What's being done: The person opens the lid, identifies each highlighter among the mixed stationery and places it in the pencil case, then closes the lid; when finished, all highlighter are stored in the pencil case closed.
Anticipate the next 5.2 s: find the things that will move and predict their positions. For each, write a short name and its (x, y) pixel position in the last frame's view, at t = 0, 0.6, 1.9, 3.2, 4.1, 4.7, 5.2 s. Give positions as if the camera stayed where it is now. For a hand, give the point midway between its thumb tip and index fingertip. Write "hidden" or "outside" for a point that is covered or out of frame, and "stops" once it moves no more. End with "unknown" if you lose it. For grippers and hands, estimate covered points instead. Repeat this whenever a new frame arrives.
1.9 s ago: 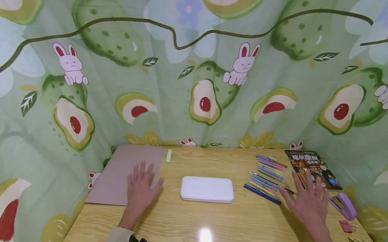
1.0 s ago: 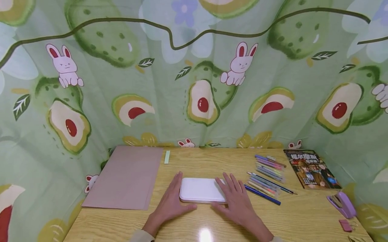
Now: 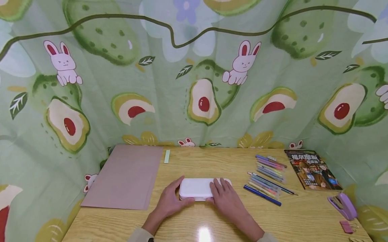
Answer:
right hand: (210, 189) (210, 189) (209, 188) (221, 156) (260, 168) (267, 188) (264, 190)

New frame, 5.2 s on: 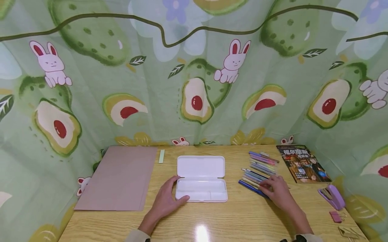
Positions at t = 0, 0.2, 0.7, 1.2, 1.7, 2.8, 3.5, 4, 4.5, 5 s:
yellow highlighter: (255, 186) (256, 185) (258, 179) (244, 179) (215, 180) (200, 182) stops
right hand: (257, 186) (258, 186) (261, 181) (244, 179) (218, 181) (202, 182) (203, 178) (214, 174) (239, 174) (255, 180)

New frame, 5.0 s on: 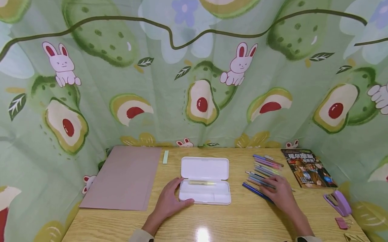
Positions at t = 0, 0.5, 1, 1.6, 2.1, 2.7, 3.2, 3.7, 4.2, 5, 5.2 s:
coral pink highlighter: (259, 186) (259, 186) (261, 185) (259, 183) (245, 182) (218, 183) (204, 184) stops
right hand: (259, 183) (261, 185) (260, 185) (256, 182) (243, 182) (219, 183) (207, 184) (205, 184) (205, 182) (217, 180) (223, 180)

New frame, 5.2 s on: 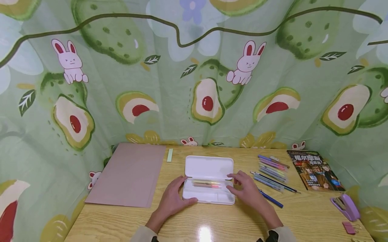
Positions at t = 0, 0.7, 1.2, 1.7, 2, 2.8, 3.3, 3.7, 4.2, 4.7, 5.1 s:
light blue highlighter: (267, 184) (267, 184) (267, 184) (266, 184) (265, 184) (251, 179) (232, 180) (215, 186) (206, 188) stops
right hand: (227, 180) (252, 179) (264, 183) (264, 185) (263, 184) (250, 180) (232, 180) (216, 185) (207, 186) (206, 185) (213, 179)

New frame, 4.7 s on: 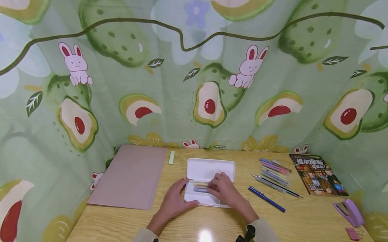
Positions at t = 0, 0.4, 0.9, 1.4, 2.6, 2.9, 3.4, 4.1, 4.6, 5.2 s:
gray-green highlighter: (270, 185) (270, 185) (270, 185) (270, 185) (269, 188) (269, 189) (267, 189) (243, 190) (210, 195) (202, 195)
right hand: (208, 188) (214, 182) (238, 181) (263, 179) (268, 187) (268, 188) (267, 188) (243, 189) (212, 195) (206, 195)

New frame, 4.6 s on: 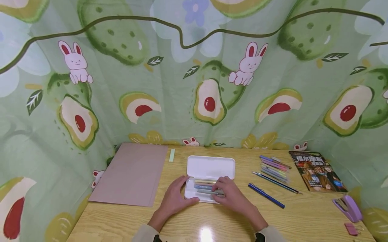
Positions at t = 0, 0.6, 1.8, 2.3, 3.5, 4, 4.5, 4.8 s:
gray highlighter: (275, 175) (275, 175) (275, 175) hidden (274, 175) (271, 174) (245, 186) (221, 192)
right hand: (212, 192) (206, 192) (246, 176) (264, 173) (273, 176) (269, 174) (243, 186) (222, 192)

